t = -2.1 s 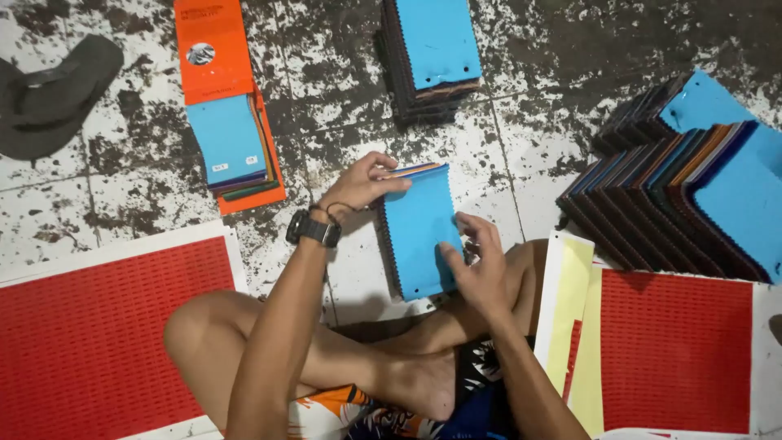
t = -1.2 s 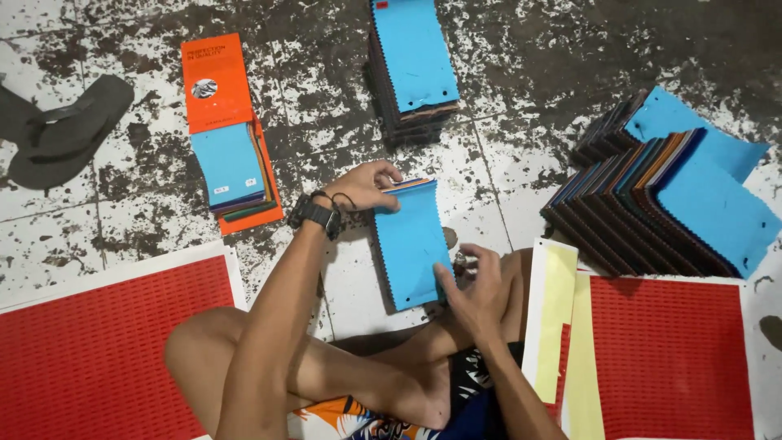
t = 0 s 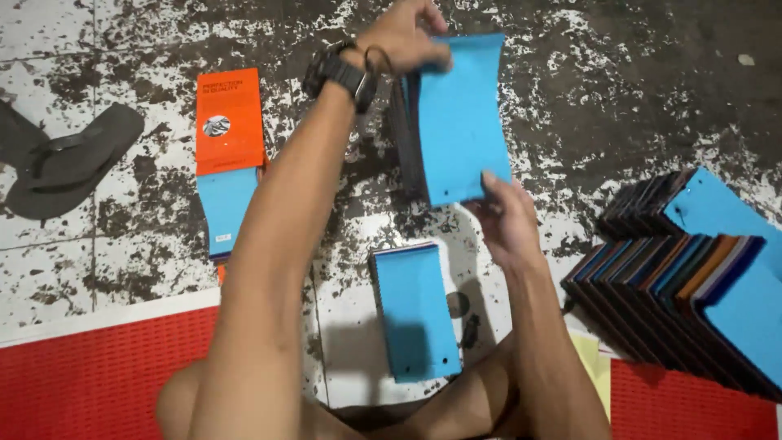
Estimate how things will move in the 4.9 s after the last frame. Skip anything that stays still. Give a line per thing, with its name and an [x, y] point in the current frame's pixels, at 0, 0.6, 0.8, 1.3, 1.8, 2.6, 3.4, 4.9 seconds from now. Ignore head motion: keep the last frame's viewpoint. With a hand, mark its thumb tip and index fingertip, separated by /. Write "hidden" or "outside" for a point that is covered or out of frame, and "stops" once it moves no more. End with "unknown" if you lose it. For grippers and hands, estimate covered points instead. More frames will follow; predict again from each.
blue-topped fabric swatch bundle with red sticker: [462, 120] [450, 94] stops
thin blue-topped fabric swatch stack: [415, 313] [415, 313] [415, 313] [415, 313] [415, 313] [413, 313] [415, 313] [468, 314]
blue-topped fabric swatch bundle: [753, 308] [753, 308] [753, 308] [753, 308] [753, 308] [753, 308] [753, 308] [734, 302]
left hand: [453, 69]/[449, 32] [430, 47]/[421, 33] [427, 51]/[420, 36] [397, 26]/[370, 25] [396, 71]/[385, 69] [390, 314]/[374, 292] [396, 308]/[371, 288] [690, 272]/[663, 256]
right hand: [485, 175]/[480, 183] [476, 142]/[486, 143] [470, 145]/[470, 151] [507, 93]/[504, 93] [504, 87]/[483, 83] [415, 270]/[430, 254] [416, 280]/[434, 258] outside

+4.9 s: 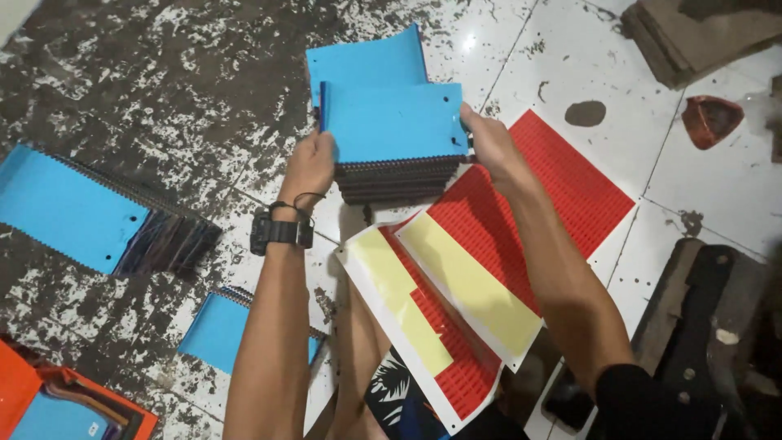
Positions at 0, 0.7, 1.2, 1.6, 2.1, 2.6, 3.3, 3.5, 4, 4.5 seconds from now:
blue-topped fabric swatch bundle: [393, 123] [390, 122] [388, 126] [391, 113] [410, 114] [428, 113] [411, 92] [395, 83] [330, 101] [216, 159]
left hand: [336, 142]/[337, 138] [324, 143]/[336, 156] [327, 143]/[337, 156] [325, 131]/[331, 155] [347, 129]/[355, 146] [374, 95]/[373, 134] [348, 99]/[364, 103] [337, 94]/[349, 95] [253, 125]/[297, 106] [231, 205]/[274, 176]
right hand: [456, 106]/[458, 125] [467, 95]/[447, 108] [428, 112]/[446, 98] [440, 92]/[437, 101] [440, 102]/[445, 99] [459, 101]/[453, 106] [444, 62]/[437, 66] [424, 48]/[409, 44] [332, 64]/[340, 59] [183, 151]/[183, 134]

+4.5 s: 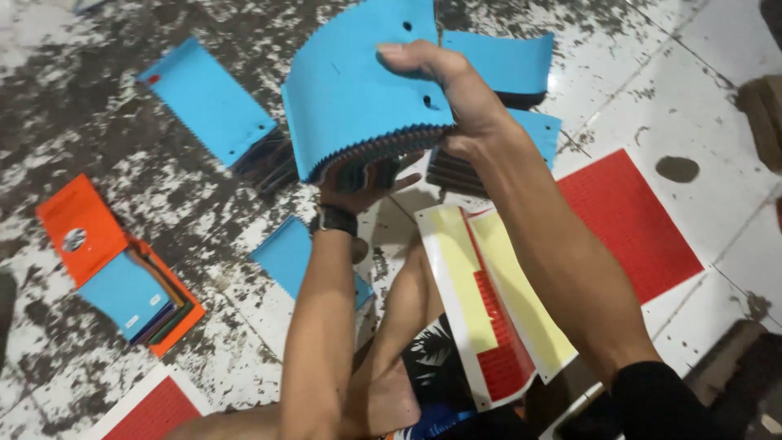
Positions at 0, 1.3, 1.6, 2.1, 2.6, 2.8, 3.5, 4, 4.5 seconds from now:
blue-topped fabric swatch bundle: [364, 90] [288, 290] [293, 276] stops
blue-topped fabric swatch bundle: [523, 141] [523, 141] [523, 141] [523, 141] [523, 141] [523, 141] [497, 136] [489, 134] [487, 133]
left hand: [342, 142]/[381, 131] [248, 253]/[272, 220] [257, 240]/[276, 216] [243, 226]/[241, 214] [219, 259]/[238, 253] [219, 250]/[204, 242] [452, 119]/[434, 128] [431, 128]/[434, 152] [432, 129]/[434, 151]
right hand: [392, 59]/[379, 51] [320, 326]/[340, 307] [330, 308]/[370, 292] [359, 289]/[365, 277] [297, 219]/[301, 225] [339, 223]/[345, 202] [551, 140]/[546, 151] [554, 135]/[549, 144] [535, 128]/[537, 143]

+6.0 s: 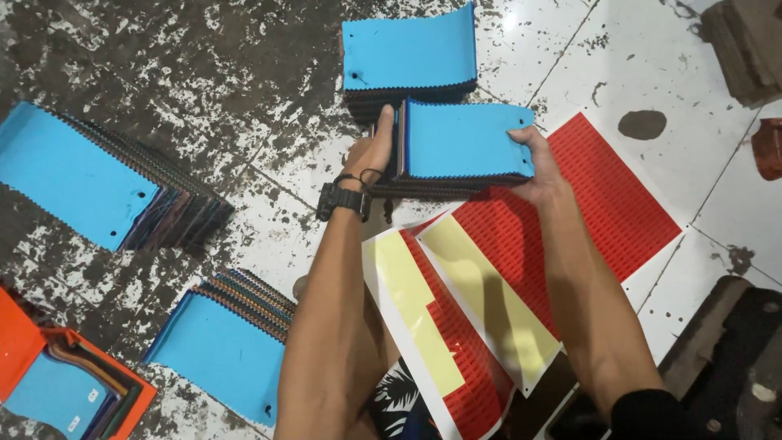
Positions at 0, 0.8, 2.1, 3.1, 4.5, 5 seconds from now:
blue-topped fabric swatch bundle: [466, 142] [459, 140] [197, 398] [208, 378] [240, 340] [259, 331]
left hand: [398, 107]/[390, 153] [431, 129]/[372, 160] [112, 383]/[149, 310] [117, 341]/[152, 300] [151, 381]/[153, 346] [219, 362]/[221, 338]
right hand: [507, 134]/[493, 129] [504, 128]/[489, 128] [269, 439]/[300, 382] [277, 411]/[298, 373] [214, 280]/[218, 262] [241, 294]/[238, 271]

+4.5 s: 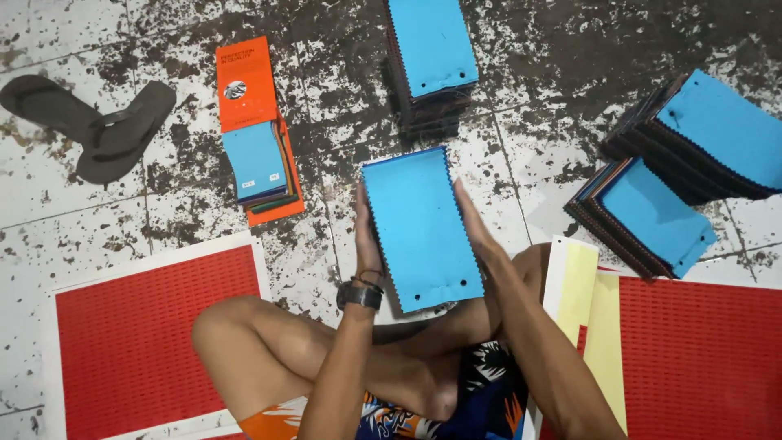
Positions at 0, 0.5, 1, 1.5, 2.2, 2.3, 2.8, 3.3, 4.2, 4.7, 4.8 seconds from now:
blue-topped fabric swatch bundle: [422, 229] [416, 234] [404, 264] [403, 270] [403, 264] [402, 264] [409, 257] stops
red sticker sheet with wide yellow strip: [690, 361] [690, 361] [690, 361] [690, 361] [690, 361] [690, 361] [690, 361] [702, 359] [612, 347] stops
left hand: [357, 203]/[357, 182] [366, 231]/[366, 217] [348, 236]/[349, 219] [358, 224]/[360, 195] [351, 207]/[339, 188] [344, 210]/[340, 187] [361, 222]/[372, 228] [598, 356]/[603, 346] [523, 310]/[497, 267] [570, 425]/[578, 348] outside/[577, 363]
right hand: [465, 173]/[448, 164] [463, 198]/[449, 181] [447, 218]/[436, 195] [426, 203]/[423, 164] [416, 194]/[414, 155] [415, 193]/[413, 156] [534, 246]/[541, 251] [602, 339]/[625, 325] [582, 344]/[594, 319] stops

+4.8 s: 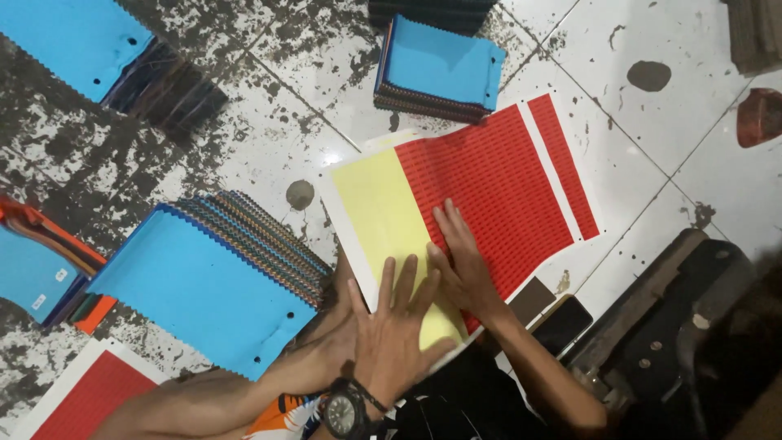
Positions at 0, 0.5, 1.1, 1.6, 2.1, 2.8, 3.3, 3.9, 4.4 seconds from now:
red sticker sheet with wide yellow strip: [455, 230] [451, 248] [455, 250] [445, 253] [452, 252] [446, 246] stops
left hand: [458, 341]/[434, 268] [427, 233]/[399, 193] [428, 237]/[409, 200] [417, 230]/[407, 203] [423, 238]/[411, 212] [413, 208]/[407, 200] [402, 200]/[360, 177] [397, 203]/[358, 171] [395, 201]/[352, 159]
right hand: [433, 246]/[438, 208] [445, 243]/[432, 231] [397, 174]/[412, 166] [392, 174]/[411, 159] [395, 170]/[402, 166] [415, 200]/[399, 179] [394, 177]/[408, 169] [401, 179]/[397, 172] [418, 194]/[410, 177]

